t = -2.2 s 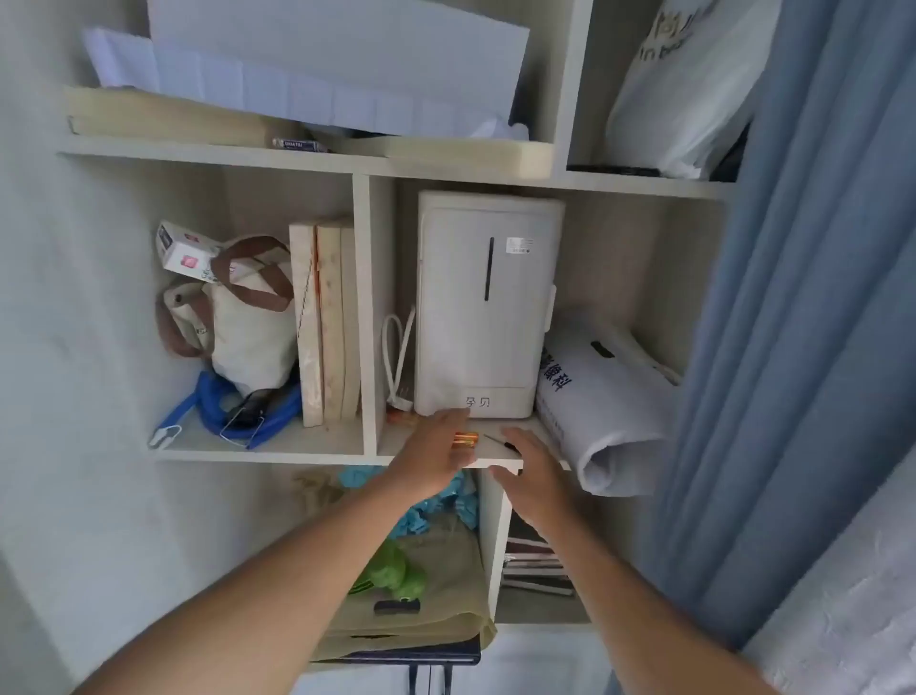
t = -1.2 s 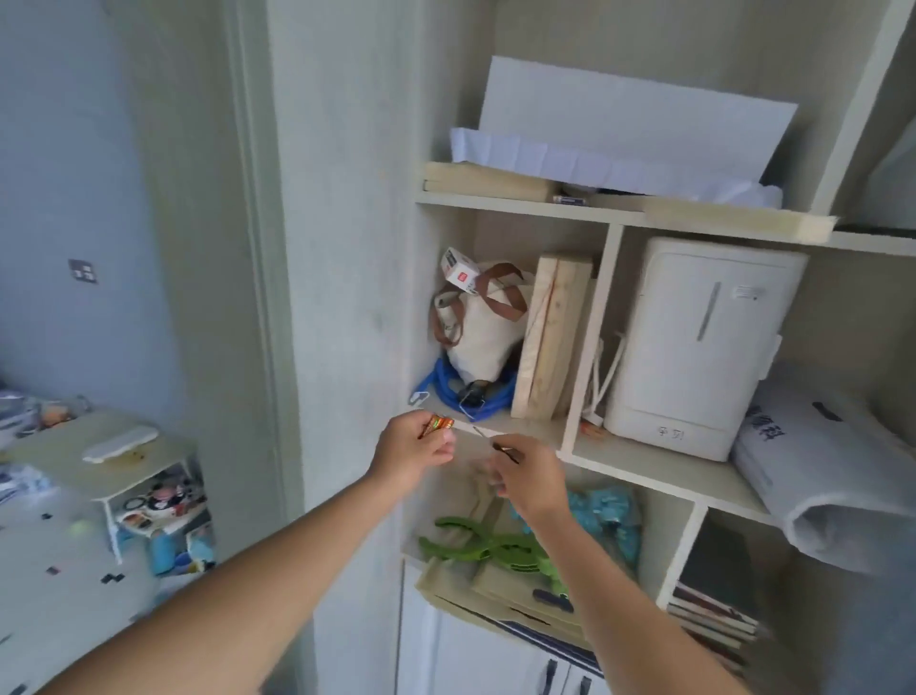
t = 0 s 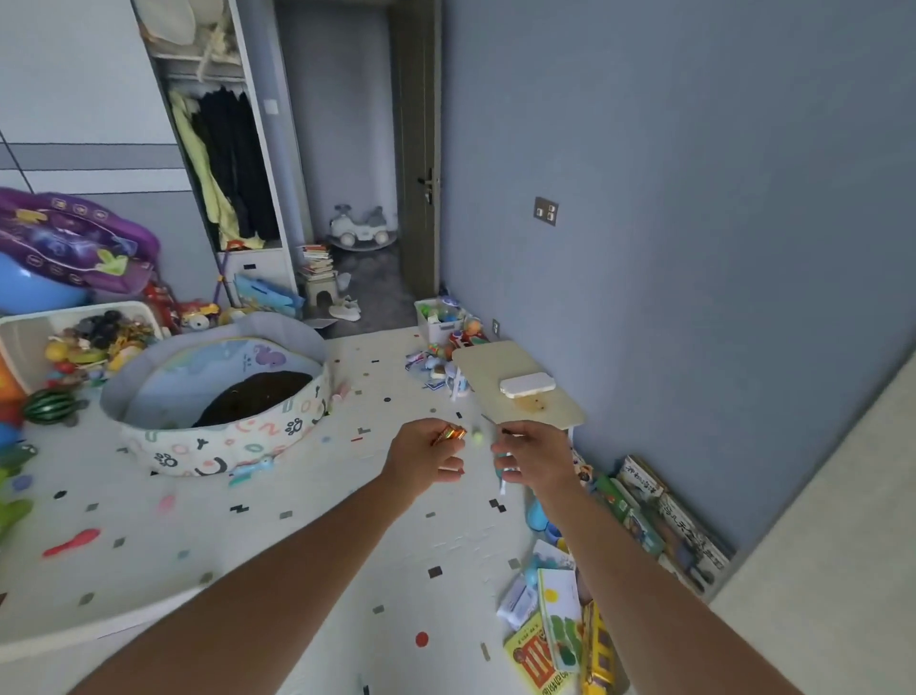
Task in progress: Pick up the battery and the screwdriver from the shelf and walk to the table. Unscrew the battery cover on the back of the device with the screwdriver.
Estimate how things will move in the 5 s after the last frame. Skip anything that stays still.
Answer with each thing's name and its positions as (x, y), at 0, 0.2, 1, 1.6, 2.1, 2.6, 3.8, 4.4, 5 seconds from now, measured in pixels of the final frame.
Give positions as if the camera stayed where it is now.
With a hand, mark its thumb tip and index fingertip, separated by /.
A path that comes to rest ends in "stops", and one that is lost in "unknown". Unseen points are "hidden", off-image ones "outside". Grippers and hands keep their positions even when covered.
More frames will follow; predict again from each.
orange AA battery: (449, 430) (454, 376) (489, 324) (504, 341) (509, 357) (510, 374) stops
orange AA battery: (455, 434) (459, 380) (491, 327) (505, 343) (510, 358) (509, 374) stops
small black screwdriver: (504, 430) (494, 376) (509, 327) (515, 335) (523, 361) (528, 371) (535, 376) stops
left hand: (462, 440)/(460, 438) (463, 384)/(463, 383) (492, 328)/(492, 330) (503, 344)/(505, 345) (507, 359)/(510, 360) (506, 375)/(512, 374) (506, 379)/(515, 378) (525, 369)/(533, 368) (541, 371)/(540, 370)
right hand: (502, 441)/(497, 434) (495, 389)/(492, 383) (509, 334)/(509, 331) (513, 342)/(514, 337) (519, 366)/(522, 363) (526, 375)/(528, 372) (537, 378)/(536, 377) stops

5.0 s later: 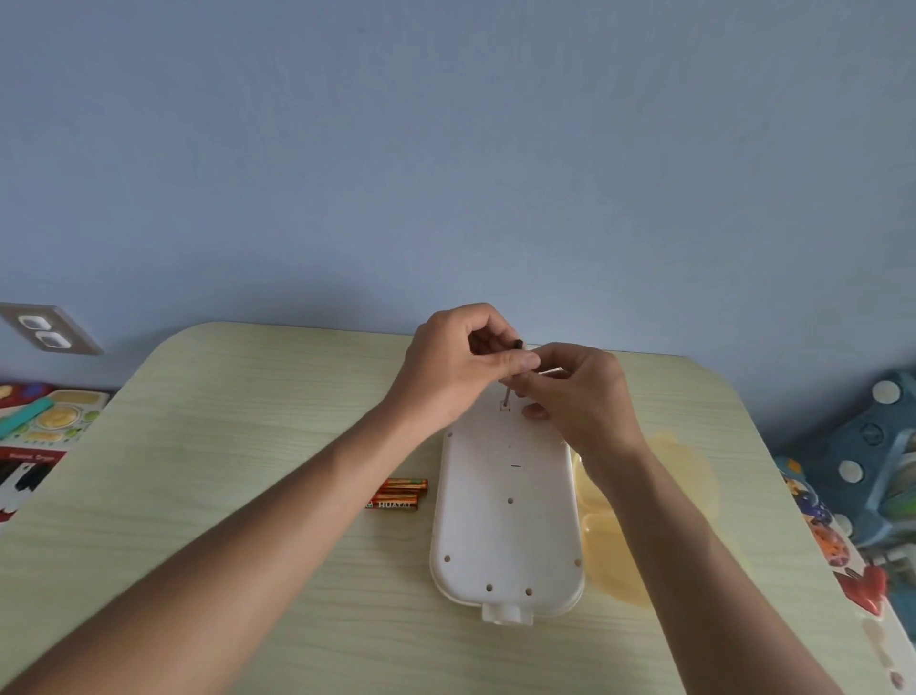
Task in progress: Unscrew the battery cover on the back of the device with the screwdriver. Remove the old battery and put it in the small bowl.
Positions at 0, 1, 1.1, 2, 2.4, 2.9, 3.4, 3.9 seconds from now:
small black screwdriver: (512, 374) (508, 386) (508, 386) (547, 401) (543, 401) (550, 400) (653, 393) (714, 473)
white battery cover: (510, 438) (510, 438) (510, 438) hidden hidden (509, 434) (423, 403) (388, 434)
left hand: (537, 356)/(519, 351) (536, 349)/(522, 343) (534, 346)/(535, 339) (517, 436)/(509, 404) (522, 414)/(503, 401) (524, 433)/(509, 391) (428, 384)/(426, 366) (392, 420)/(395, 405)
right hand: (505, 367)/(508, 370) (505, 366)/(506, 368) (512, 362)/(506, 367) (544, 397)/(529, 403) (540, 398)/(527, 408) (545, 394)/(532, 400) (648, 393)/(644, 383) (712, 480)/(715, 474)

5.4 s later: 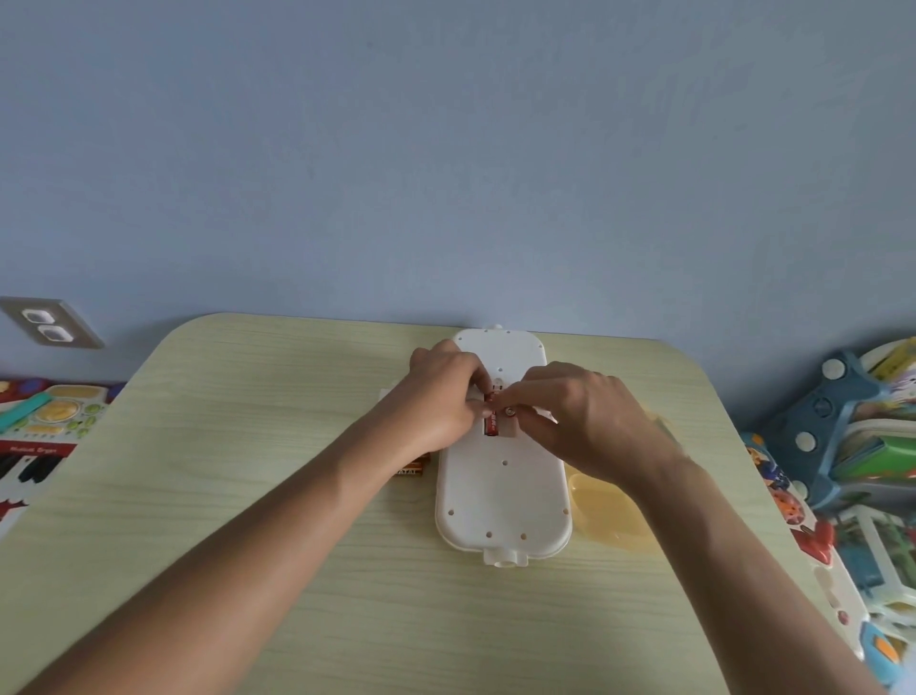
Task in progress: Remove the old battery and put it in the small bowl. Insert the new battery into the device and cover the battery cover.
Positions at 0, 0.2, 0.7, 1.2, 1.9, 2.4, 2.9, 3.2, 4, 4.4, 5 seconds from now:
orange AA battery: (409, 470) (409, 470) (409, 470) (409, 470) (409, 470) (409, 470) (409, 470) (409, 470) (409, 470) (409, 470) (379, 470)
red AA battery: (490, 421) (491, 423) (492, 424) (614, 502) (605, 525) (602, 513) (602, 513) hidden hidden hidden hidden
red AA battery: (508, 410) (509, 407) (513, 399) (621, 493) (628, 534) (625, 520) (625, 520) hidden hidden hidden hidden
yellow bear-face lidded bowl: (618, 502) (618, 502) (618, 502) (618, 502) (618, 502) (618, 502) (651, 463) stops
left hand: (490, 396)/(494, 387) (490, 399)/(496, 394) (503, 410)/(494, 389) (628, 475)/(614, 457) (623, 521)/(607, 476) (621, 566)/(609, 379) (610, 492)/(615, 425) (616, 491)/(613, 439) (560, 428)/(560, 411) (393, 442)/(395, 433) (384, 437)/(392, 433)
right hand: (518, 409)/(490, 409) (520, 396)/(490, 409) (515, 406)/(503, 398) (623, 468)/(634, 458) (609, 519)/(611, 502) (658, 580)/(703, 407) (654, 502)/(688, 427) (657, 506)/(680, 434) (625, 448)/(631, 411) (401, 470)/(401, 445) (372, 471)/(378, 460)

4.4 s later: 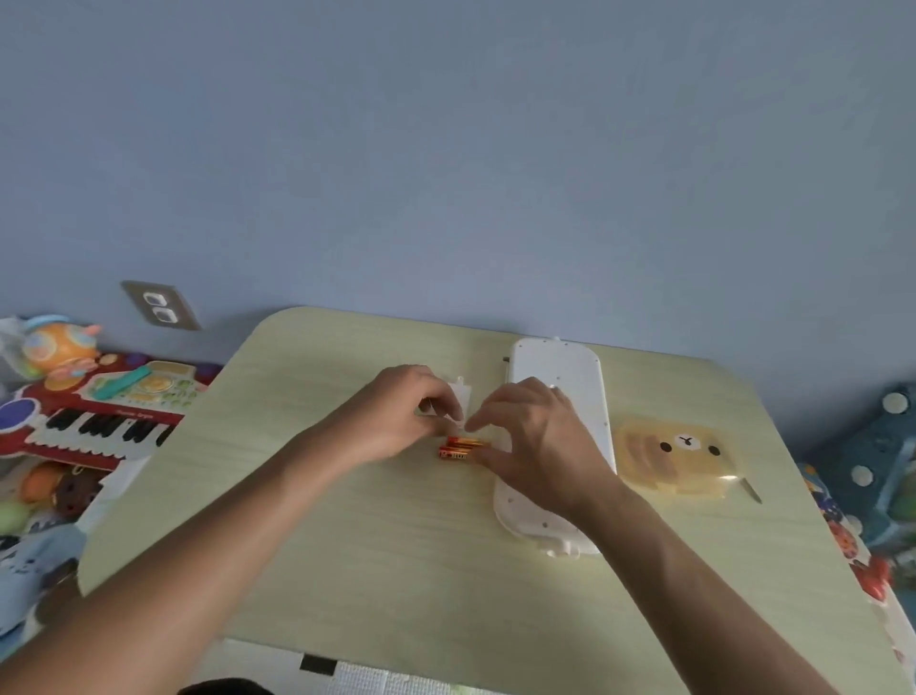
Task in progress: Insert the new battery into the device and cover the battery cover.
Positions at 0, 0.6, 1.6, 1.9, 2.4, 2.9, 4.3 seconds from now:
orange AA battery: (467, 441) hidden (548, 419) stops
orange AA battery: (458, 453) (446, 452) (568, 398) (566, 402) (565, 424) stops
left hand: (460, 428)/(462, 420) (450, 424)/(457, 421) (559, 395)/(555, 393) (556, 404)/(555, 396) (550, 416)/(556, 398) (543, 418)/(537, 363) (473, 403)/(463, 362)
right hand: (468, 452)/(469, 430) (440, 451)/(444, 444) (579, 403)/(574, 389) (577, 412)/(566, 401) (579, 432)/(561, 416) (562, 432)/(567, 395) (559, 423)/(571, 371)

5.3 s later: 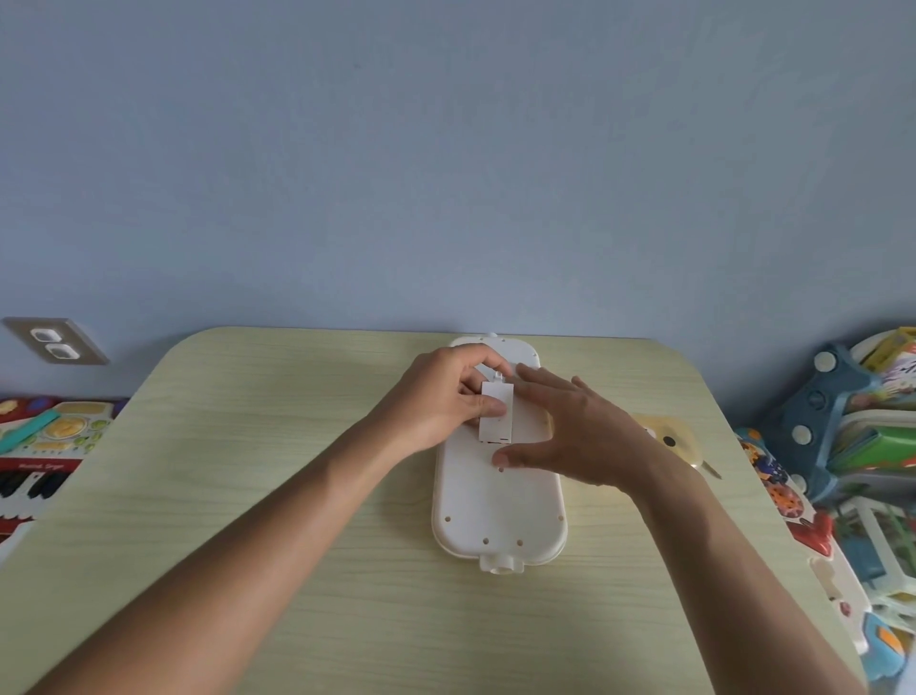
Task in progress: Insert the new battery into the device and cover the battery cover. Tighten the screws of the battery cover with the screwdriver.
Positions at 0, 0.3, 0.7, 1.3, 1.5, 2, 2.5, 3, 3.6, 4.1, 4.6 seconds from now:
small black screwdriver: (708, 467) (708, 467) (708, 467) (708, 467) (705, 454) (699, 431) (694, 401) (515, 350) (489, 353) (485, 362) (484, 365)
left hand: (501, 409)/(511, 380) (505, 416)/(515, 382) (507, 419)/(511, 394) (515, 437)/(495, 361) (514, 446)/(492, 367) (515, 455)/(487, 368) (520, 456)/(491, 367) (525, 454)/(489, 366) (523, 454)/(489, 361) (518, 348)/(504, 340) (511, 333)/(502, 330)
right hand: (492, 454)/(501, 369) (491, 455)/(499, 367) (493, 457)/(507, 369) (500, 452)/(513, 368) (632, 376)/(628, 359) (677, 432)/(673, 415) (690, 401)/(684, 400) (532, 342)/(522, 336) (512, 349)/(506, 341) (486, 358)/(495, 358) (480, 363)/(485, 358)

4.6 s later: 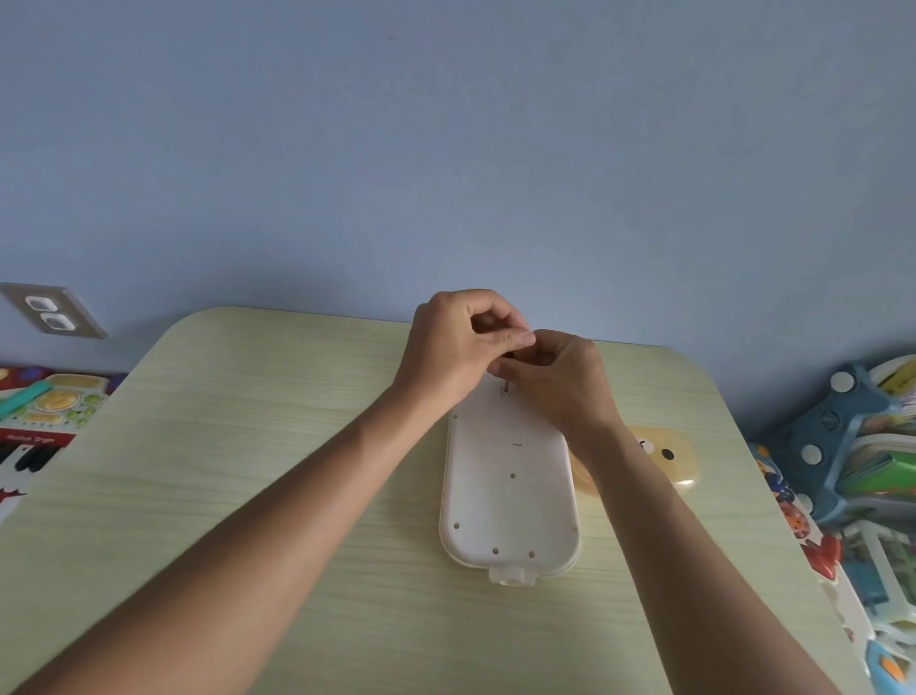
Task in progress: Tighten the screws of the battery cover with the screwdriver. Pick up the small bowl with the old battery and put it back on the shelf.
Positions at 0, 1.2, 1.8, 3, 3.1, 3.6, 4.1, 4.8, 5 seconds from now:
small black screwdriver: (510, 367) (656, 349) (722, 460) hidden hidden hidden hidden hidden hidden
yellow bear-face lidded bowl: (647, 460) (647, 460) (670, 456) hidden hidden hidden hidden hidden hidden
left hand: (531, 333)/(521, 330) (603, 395)/(590, 338) (631, 493)/(612, 410) unknown
right hand: (495, 362)/(500, 358) (648, 355)/(615, 344) (651, 474)/(681, 435) unknown

